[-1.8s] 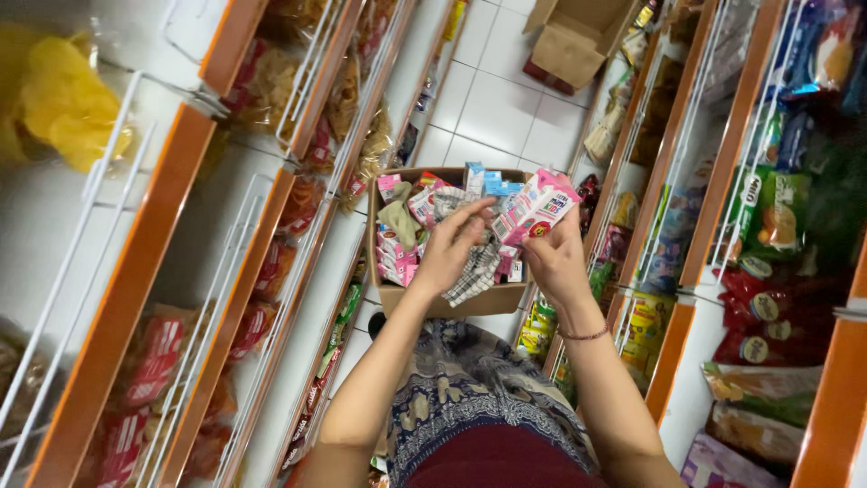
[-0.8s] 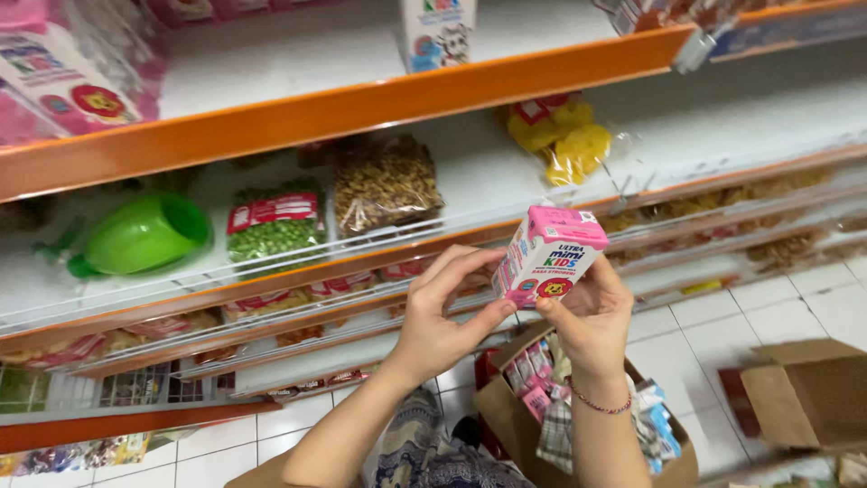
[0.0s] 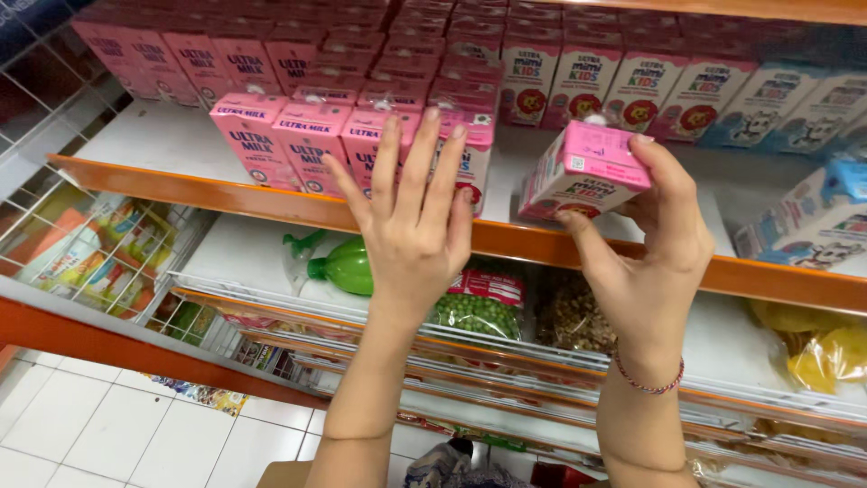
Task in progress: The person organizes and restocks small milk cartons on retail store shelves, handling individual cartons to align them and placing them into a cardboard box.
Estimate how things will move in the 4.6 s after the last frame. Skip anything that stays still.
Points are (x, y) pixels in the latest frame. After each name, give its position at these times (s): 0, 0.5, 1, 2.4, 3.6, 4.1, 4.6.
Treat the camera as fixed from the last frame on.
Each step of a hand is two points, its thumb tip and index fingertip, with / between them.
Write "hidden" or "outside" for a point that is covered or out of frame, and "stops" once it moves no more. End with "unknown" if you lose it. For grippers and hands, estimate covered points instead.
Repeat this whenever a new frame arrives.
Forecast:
pink and white Mimi Kids milk carton: (585, 172) (529, 157) (520, 157) hidden hidden hidden hidden
left hand: (454, 190)/(457, 135) (459, 187)/(462, 139) (475, 190)/(476, 145) outside outside outside outside/(814, 476)
right hand: (561, 203)/(635, 137) (543, 197)/(588, 119) (541, 201)/(581, 127) outside outside outside outside

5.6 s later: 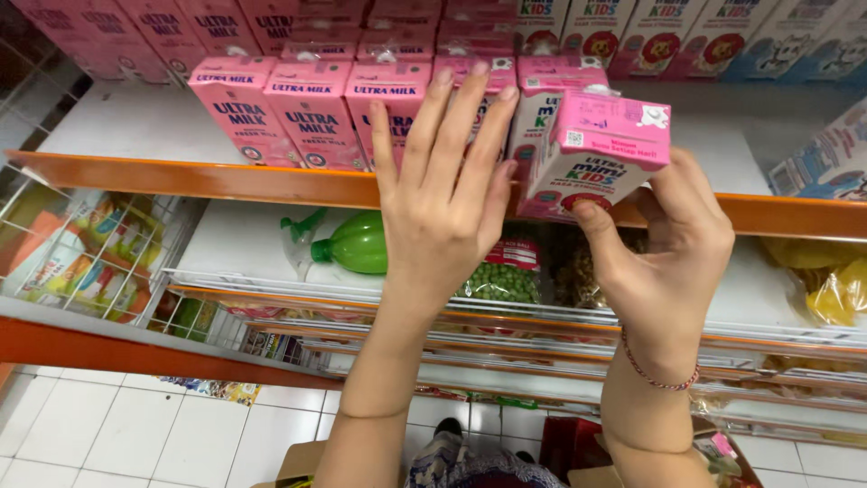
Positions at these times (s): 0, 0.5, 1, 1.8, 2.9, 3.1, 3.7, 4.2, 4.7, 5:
pink and white Mimi Kids milk carton: (593, 156) (585, 118) (560, 111) (549, 116) hidden hidden hidden hidden hidden hidden
pink and white Mimi Kids milk carton: (742, 454) (742, 454) (742, 454) (742, 454) (742, 454) (742, 454) (746, 454) (739, 464) outside outside
olive green cloth: (698, 472) (698, 472) (698, 472) (698, 472) (698, 472) (700, 480) (678, 443) (664, 438) (771, 455) outside
left hand: (501, 161)/(501, 98) (497, 150)/(500, 83) (495, 144)/(501, 81) (537, 201)/(543, 179) outside outside/(730, 472) (712, 457)/(702, 435) (690, 443)/(681, 422) (814, 487)/(811, 470) outside
right hand: (575, 196)/(614, 145) (570, 156)/(598, 118) (558, 146)/(599, 77) (594, 183)/(654, 118) outside outside (743, 465)/(776, 451) (750, 466)/(767, 460) outside outside

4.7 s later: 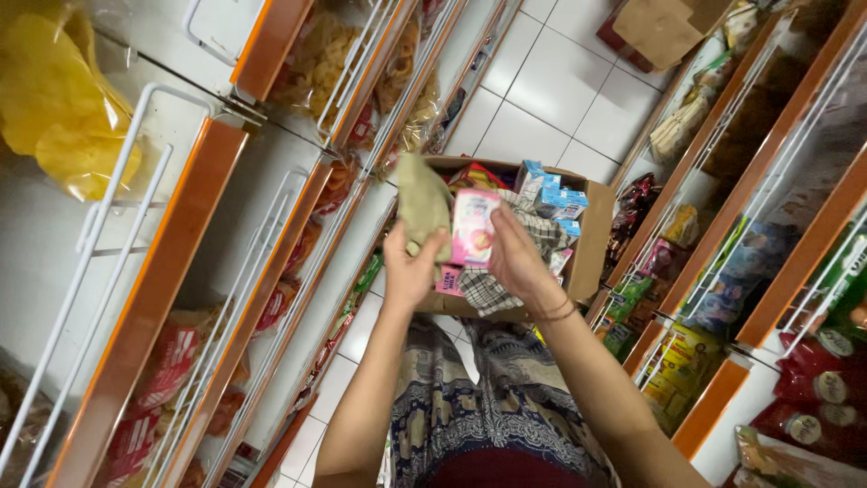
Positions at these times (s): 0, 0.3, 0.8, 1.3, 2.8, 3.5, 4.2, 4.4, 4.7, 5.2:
pink and white Mimi Kids milk carton: (474, 228) (491, 238) (534, 265) (521, 293) (606, 243) (589, 285) (565, 247) (558, 235) (552, 246) (541, 268)
olive green cloth: (423, 203) (465, 226) (438, 261) (486, 279) (472, 238) (440, 202) stops
black and white checkered cloth: (522, 260) (522, 260) (522, 260) (522, 260) (522, 260) (506, 253) (555, 227) (559, 276) (562, 291) (508, 196)
left hand: (445, 227)/(436, 206) (486, 251)/(481, 206) (440, 297)/(441, 262) (483, 321)/(491, 284) (478, 248)/(478, 233) (496, 269)/(519, 230) (551, 261)/(541, 213) (555, 338)/(565, 279) (564, 347)/(578, 297) (511, 241)/(511, 220)
right hand: (495, 212)/(474, 194) (487, 246)/(490, 207) (580, 264)/(529, 213) (523, 284)/(507, 249) (642, 239)/(593, 206) (595, 278)/(592, 262) (541, 271)/(520, 263) (575, 255)/(545, 242) (585, 271)/(559, 247) (566, 271)/(544, 244)

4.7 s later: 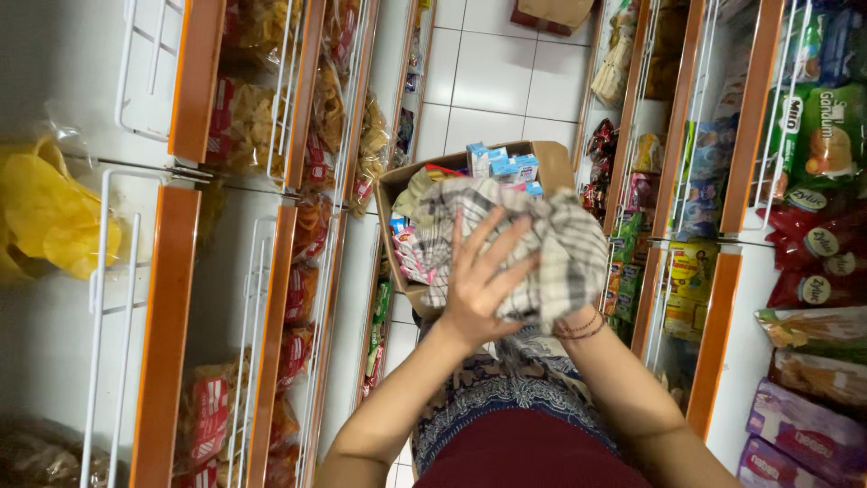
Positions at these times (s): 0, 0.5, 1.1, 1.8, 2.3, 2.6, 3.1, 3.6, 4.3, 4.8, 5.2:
pink and white Mimi Kids milk carton: (512, 207) (503, 234) (496, 169) (519, 215) (546, 200) (528, 199) (348, 361) outside hidden hidden hidden
black and white checkered cloth: (522, 251) (448, 174) (512, 246) (456, 178) (482, 217) (479, 223) (483, 237) stops
left hand: (540, 305)/(536, 253) (464, 215)/(462, 193) (528, 285)/(516, 235) (461, 209)/(452, 194) (482, 233)/(468, 178) (498, 222)/(477, 178) (356, 428)/(298, 361) outside unknown
right hand: (549, 223)/(516, 207) (521, 230)/(499, 208) (508, 234)/(478, 217) (486, 234)/(527, 193) (512, 215)/(562, 187) (496, 213)/(547, 181) (380, 360)/(376, 271) outside unknown

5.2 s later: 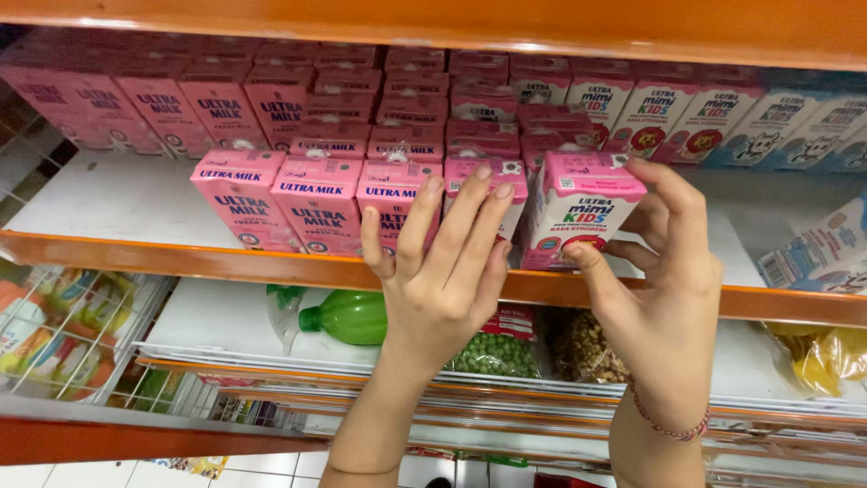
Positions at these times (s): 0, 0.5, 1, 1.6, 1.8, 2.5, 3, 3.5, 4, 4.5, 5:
pink and white Mimi Kids milk carton: hidden hidden hidden hidden hidden hidden outside outside outside outside (736, 396)
right hand: (569, 239)/(639, 164) (558, 246)/(610, 179) (555, 244)/(619, 178) (581, 254)/(653, 188) (673, 330)/(745, 290) outside outside outside outside outside/(825, 480) (750, 428)/(811, 344)

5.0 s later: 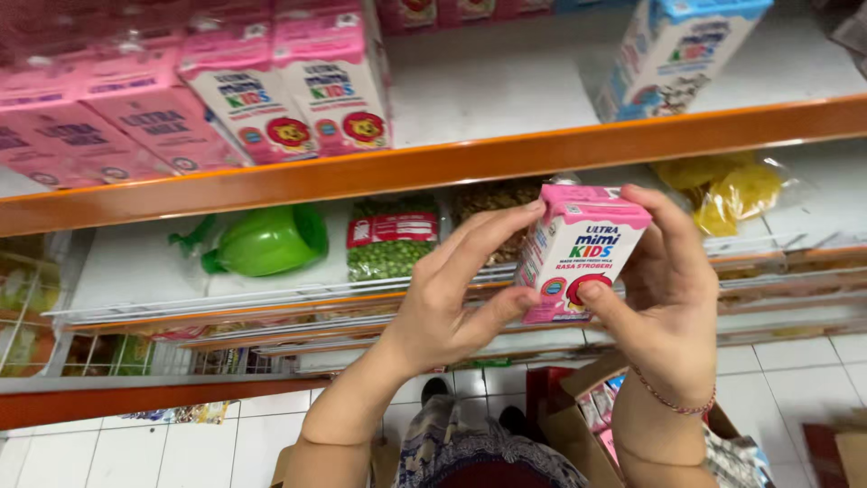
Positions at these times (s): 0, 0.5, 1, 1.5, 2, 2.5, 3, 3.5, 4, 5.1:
pink and white Mimi Kids milk carton: (578, 255) (470, 56) (428, 71) (427, 72) (407, 88) hidden hidden hidden hidden hidden
pink Ultra Milk carton: (625, 459) (625, 459) (625, 459) (625, 459) (625, 459) (625, 459) (650, 464) (675, 444) (676, 366) (88, 228)
left hand: (538, 292)/(529, 208) (351, 102)/(328, 19) (350, 113)/(335, 36) (355, 114)/(337, 46) (577, 281)/(589, 247) (732, 403)/(756, 381) (636, 455)/(662, 438) (678, 442)/(704, 422) (669, 402)/(666, 349) (54, 262)/outside
right hand: (578, 282)/(636, 187) (455, 89)/(512, 20) (425, 98)/outside (418, 98)/outside (647, 251)/(720, 214) (781, 403)/(801, 390) (720, 441)/(725, 428) (684, 449)/(683, 428) (677, 385)/(687, 345) (78, 247)/(47, 186)

